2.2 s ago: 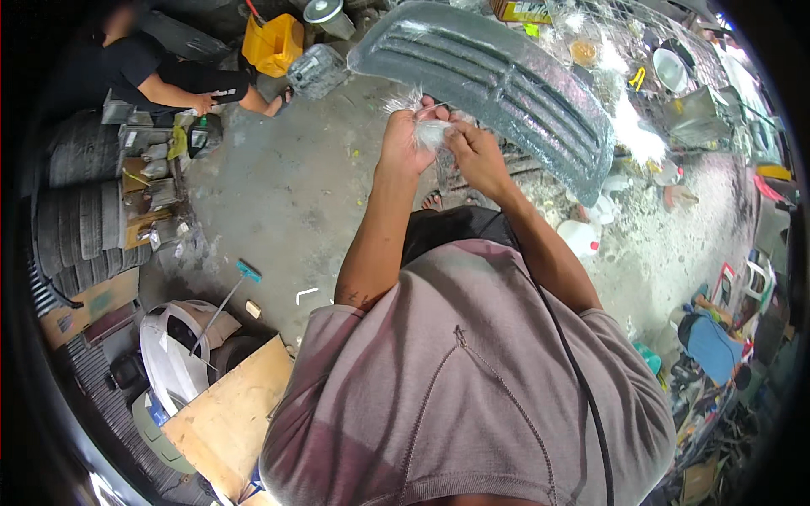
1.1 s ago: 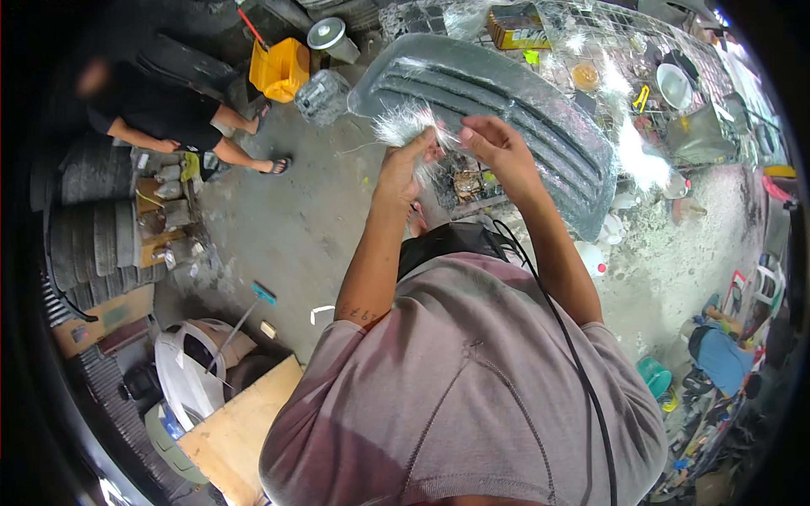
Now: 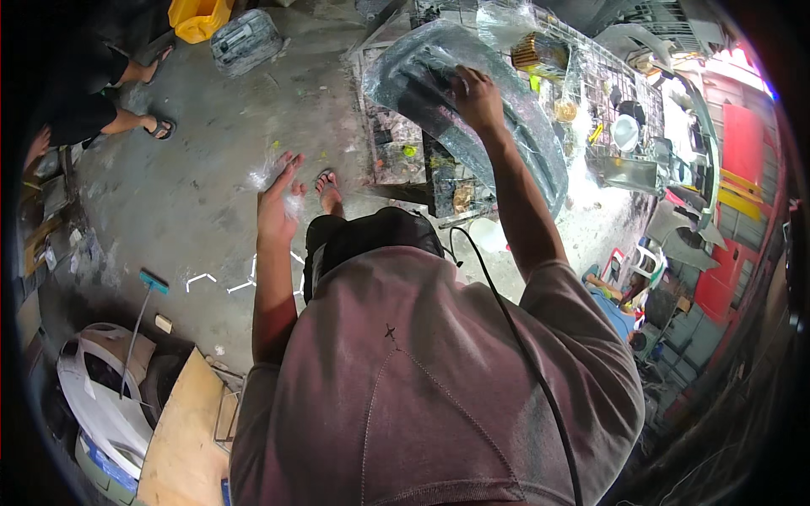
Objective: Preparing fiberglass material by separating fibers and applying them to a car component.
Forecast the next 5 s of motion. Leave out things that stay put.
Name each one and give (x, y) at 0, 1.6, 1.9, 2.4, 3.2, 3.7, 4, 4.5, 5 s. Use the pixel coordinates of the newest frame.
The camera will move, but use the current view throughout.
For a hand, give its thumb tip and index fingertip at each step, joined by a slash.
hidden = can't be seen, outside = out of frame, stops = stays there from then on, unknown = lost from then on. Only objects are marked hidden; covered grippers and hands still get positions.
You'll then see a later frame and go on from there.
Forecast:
white fiberglass strand bundle: (276, 183) (370, 153) (458, 161) (452, 169) (438, 152) (302, 153) (413, 151) (323, 139) (404, 146)
left hand: (288, 167)/(289, 153) (354, 125)/(371, 127) (450, 152)/(468, 143) (435, 136)/(452, 135) (429, 132)/(446, 136) (295, 129)/(307, 129) (418, 134)/(429, 128) (323, 118)/(327, 119) (382, 132)/(408, 132)
right hand: (459, 80)/(461, 69) (513, 207)/(504, 218) (477, 187)/(477, 194) (485, 193)/(476, 205) (462, 177)/(466, 176) (490, 202)/(490, 213) (482, 176)/(482, 190) (473, 196)/(469, 200) (432, 166)/(432, 174)

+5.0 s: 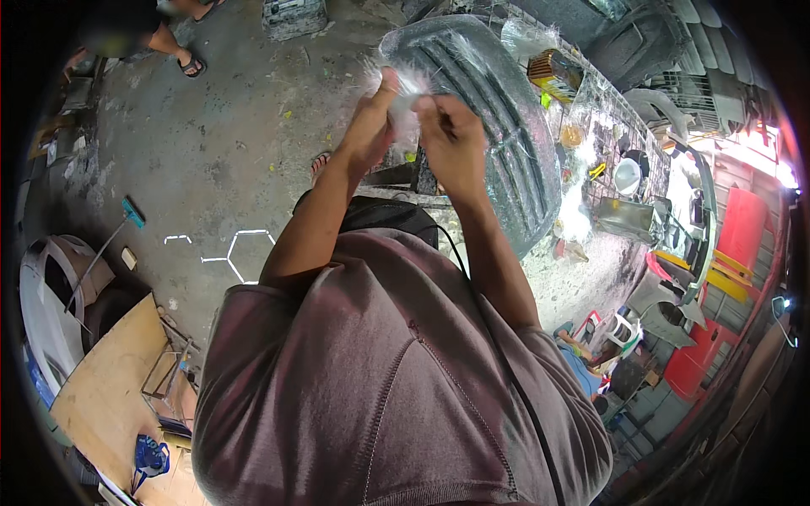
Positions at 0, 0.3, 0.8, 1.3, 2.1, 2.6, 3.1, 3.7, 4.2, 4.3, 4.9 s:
white fiberglass strand bundle: (402, 91) (387, 96) (311, 73) (316, 106) (242, 207) (238, 196) (297, 127) (415, 127) (326, 129) (357, 137) (272, 171)
left hand: (386, 74)/(410, 90) (376, 69)/(402, 79) (312, 48)/(319, 52) (313, 87)/(320, 91) (233, 192)/(239, 193) (228, 182)/(235, 182) (279, 107)/(295, 111) (413, 94)/(424, 100) (326, 110)/(335, 109) (350, 111)/(361, 113) (269, 148)/(274, 148)
right hand: (424, 107)/(422, 120) (431, 114)/(437, 122) (444, 152)/(439, 167) (492, 129)/(489, 144) (496, 93)/(508, 96) (478, 83)/(480, 76) (413, 148)/(415, 126) (429, 140)/(417, 137) (486, 223)/(478, 222) (492, 216)/(484, 215) (498, 102)/(499, 104)

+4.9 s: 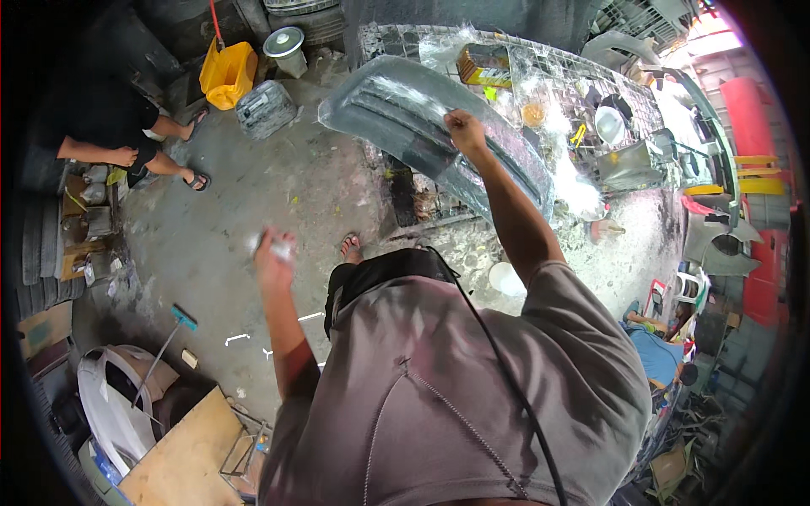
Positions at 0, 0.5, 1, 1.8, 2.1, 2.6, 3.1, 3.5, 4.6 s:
white fiberglass strand bundle: (277, 249) (254, 310) (245, 277) (376, 173) (426, 189) (335, 194) (384, 166) (369, 167) (306, 342)
left hand: (268, 231)/(273, 230) (246, 295)/(250, 296) (237, 260)/(242, 259) (370, 154)/(383, 155) (421, 168)/(418, 162) (320, 175)/(329, 176) (363, 152)/(384, 150) (356, 152)/(369, 150) (314, 331)/(311, 336)
right hand: (445, 117)/(448, 119) (452, 118)/(463, 120) (439, 123)/(438, 116) (391, 183)/(394, 197) (444, 191)/(437, 194) (495, 186)/(491, 199) (397, 185)/(407, 184) (381, 175)/(383, 184) (452, 140)/(457, 146)

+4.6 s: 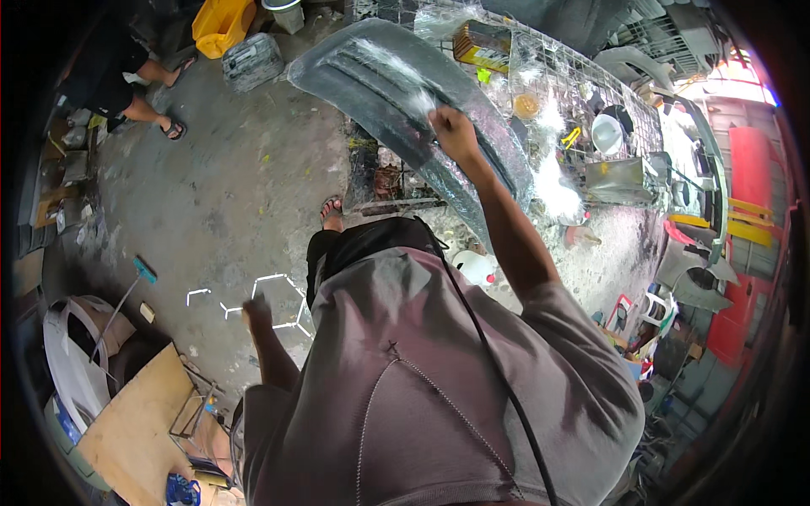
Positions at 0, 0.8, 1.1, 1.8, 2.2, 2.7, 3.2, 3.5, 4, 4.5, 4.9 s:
white fiberglass strand bundle: (256, 307) (259, 316) (259, 328) (268, 334) (240, 301) (251, 223) (272, 256) (300, 234) (403, 141) (322, 139) (325, 138)
left hand: (265, 297)/(262, 302) (248, 308)/(256, 306) (245, 318)/(259, 316) (254, 327)/(266, 324) (219, 297)/(233, 293) (230, 209)/(245, 206) (256, 236)/(269, 234) (280, 213)/(294, 213) (396, 115)/(411, 117) (303, 113)/(322, 119) (312, 121)/(311, 119)
right hand: (430, 117)/(434, 124) (419, 93)/(428, 88) (413, 91)/(419, 88) (426, 64)/(434, 53) (429, 72)/(443, 56) (429, 88)/(441, 73) (416, 77)/(424, 68) (476, 102)/(482, 89) (420, 155)/(416, 150) (422, 165)/(420, 177) (375, 164)/(381, 167)

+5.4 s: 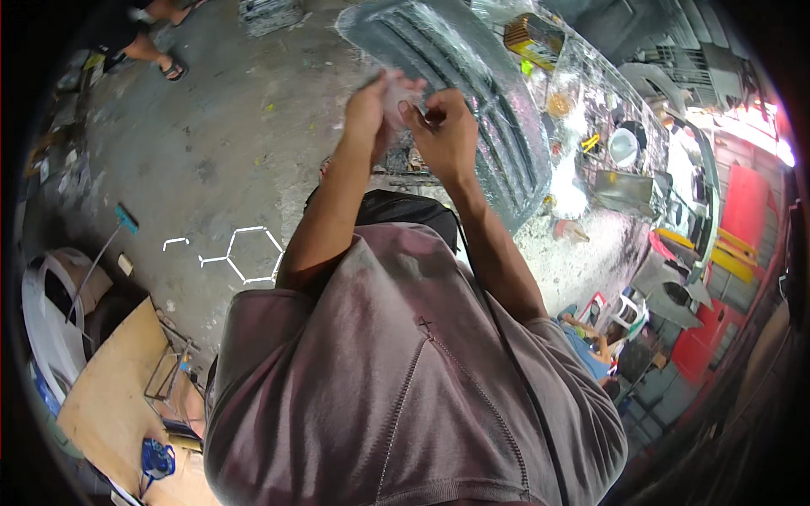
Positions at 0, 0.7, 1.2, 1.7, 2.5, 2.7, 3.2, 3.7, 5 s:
white fiberglass strand bundle: (399, 99) (326, 75) (393, 110) (402, 93) (357, 89) (342, 89) (331, 82) (350, 93) (265, 186)
left hand: (377, 70)/(401, 75) (329, 60)/(339, 60) (382, 81)/(405, 86) (423, 108)/(422, 101) (385, 97)/(381, 92) (366, 92)/(361, 85) (362, 85)/(353, 77) (385, 100)/(378, 93) (267, 170)/(271, 163)
right hand: (408, 106)/(428, 104) (438, 137)/(429, 150) (444, 110)/(435, 128) (437, 120)/(436, 130) (490, 116)/(489, 108) (432, 149)/(438, 131) (428, 146)/(429, 138) (427, 108)/(424, 107) (479, 89)/(482, 81)

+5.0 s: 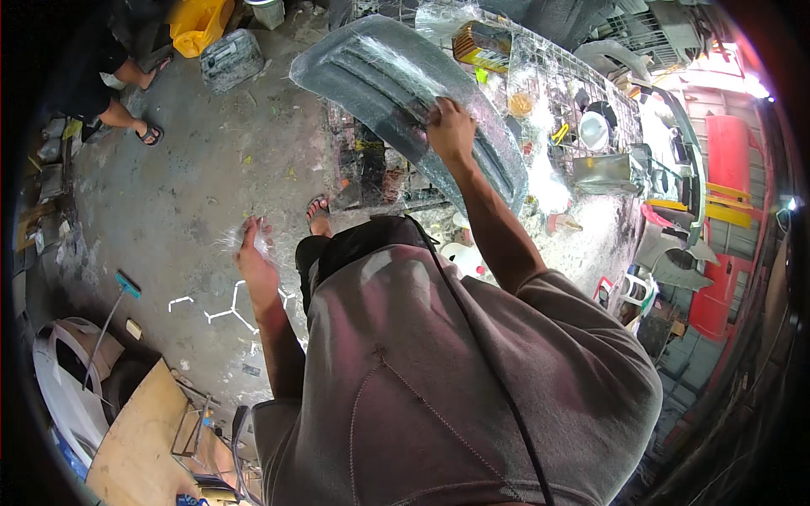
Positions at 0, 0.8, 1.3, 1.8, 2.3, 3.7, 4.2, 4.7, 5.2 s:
white fiberglass strand bundle: (253, 240) (256, 259) (251, 246) (239, 256) (295, 149) (359, 163) (335, 169) (343, 169) (253, 185)
left hand: (252, 225)/(255, 217) (251, 241)/(252, 232) (245, 233)/(248, 224) (233, 242)/(239, 233) (271, 137)/(301, 127) (331, 146)/(362, 141) (329, 157)/(346, 142) (318, 156)/(345, 149) (236, 169)/(250, 168)
right hand: (438, 108)/(439, 99) (444, 105)/(468, 91) (431, 97)/(455, 83) unknown

